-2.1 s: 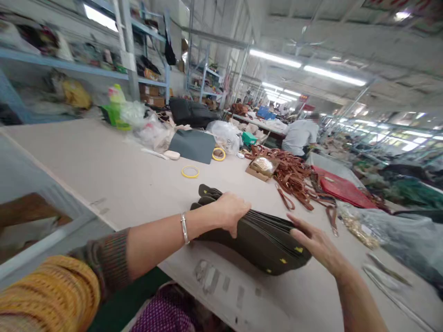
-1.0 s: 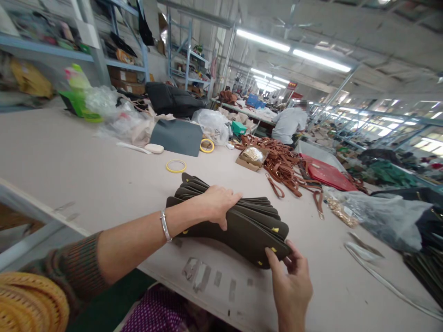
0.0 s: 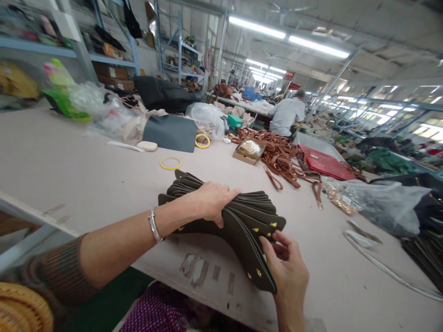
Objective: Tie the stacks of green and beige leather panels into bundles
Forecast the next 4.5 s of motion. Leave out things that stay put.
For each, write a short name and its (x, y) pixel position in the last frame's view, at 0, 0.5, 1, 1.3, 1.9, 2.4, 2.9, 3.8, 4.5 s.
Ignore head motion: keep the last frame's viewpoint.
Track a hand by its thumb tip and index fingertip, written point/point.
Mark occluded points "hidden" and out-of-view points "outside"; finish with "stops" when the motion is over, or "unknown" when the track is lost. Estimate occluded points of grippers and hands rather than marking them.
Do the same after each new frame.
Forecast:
stack of green and beige leather panels: (227, 221) (228, 222) (230, 220) (225, 219) (226, 218) (225, 218) (223, 218) (213, 212) (210, 212)
left hand: (221, 228)/(240, 192) (222, 227)/(241, 191) (223, 226)/(242, 191) (223, 228)/(242, 192) (223, 228)/(241, 193) (223, 228)/(242, 193) (222, 227)/(241, 195) (200, 190)/(198, 160) (162, 177)/(171, 166)
right hand: (262, 238)/(271, 233) (266, 242)/(264, 242) (289, 246)/(291, 225) (271, 229)/(282, 213) (277, 229)/(278, 228) (284, 238)/(284, 228) (301, 221)/(291, 205) (224, 218)/(226, 185) (220, 219)/(223, 185)

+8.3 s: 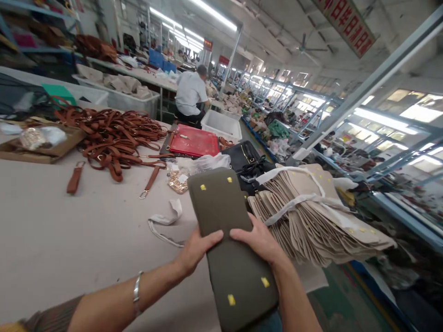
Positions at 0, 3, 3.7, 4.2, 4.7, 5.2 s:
stack of green and beige leather panels: (230, 244) (241, 233) (226, 246) stops
white cloth strip: (161, 224) (259, 213) (257, 213) (256, 212) (244, 218) (230, 216)
left hand: (222, 232)/(221, 218) (233, 233)/(229, 213) (225, 215)/(222, 214) (242, 205)/(239, 208) (233, 209)/(229, 211) (227, 208)/(225, 209)
right hand: (233, 232)/(234, 216) (245, 215)/(243, 218) (248, 213)/(242, 216) (247, 210)/(244, 222) (240, 214)/(235, 226) (229, 212)/(221, 222)

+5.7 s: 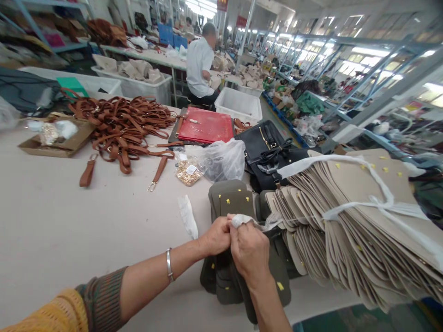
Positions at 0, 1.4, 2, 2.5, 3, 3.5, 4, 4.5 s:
white cloth strip: (240, 220) (236, 215) (229, 223) (219, 232) (221, 230) (235, 230) (234, 245) (228, 231)
left hand: (250, 233)/(245, 238) (239, 210)/(236, 221) (226, 212)/(224, 221) (185, 210)/(187, 219) (194, 217)/(199, 222) (204, 221)/(209, 224) (205, 220)/(210, 224) (200, 213)/(204, 216)
right hand: (232, 225)/(228, 219) (232, 238)/(228, 239) (232, 230)/(228, 237) (254, 205)/(252, 214) (256, 187)/(252, 198) (293, 187)/(285, 192) (257, 216)/(249, 214) (261, 189)/(261, 203)

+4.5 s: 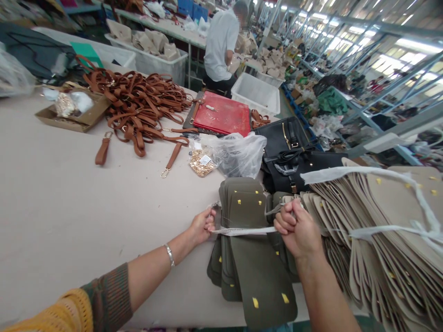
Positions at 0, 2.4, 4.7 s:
stack of green and beige leather panels: (249, 249) (250, 241) (211, 226)
white cloth strip: (246, 231) (234, 228) (227, 196)
left hand: (213, 206)/(217, 210) (203, 196)/(203, 206) (210, 193)/(214, 207)
right hand: (295, 197)/(290, 211) (269, 203)/(270, 213) unknown

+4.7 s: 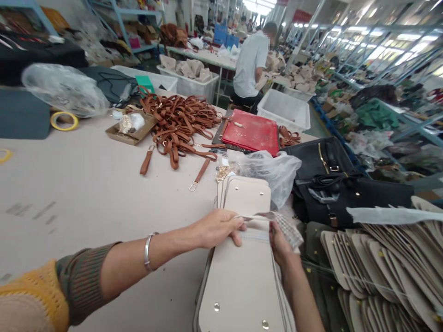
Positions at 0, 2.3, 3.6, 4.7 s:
stack of green and beige leather panels: (242, 258) (255, 297) (240, 276) (240, 276)
white cloth strip: (262, 227) (278, 281) (242, 250) (238, 236)
left hand: (244, 222)/(246, 236) (307, 301)/(301, 268) (261, 261)/(261, 272) unknown

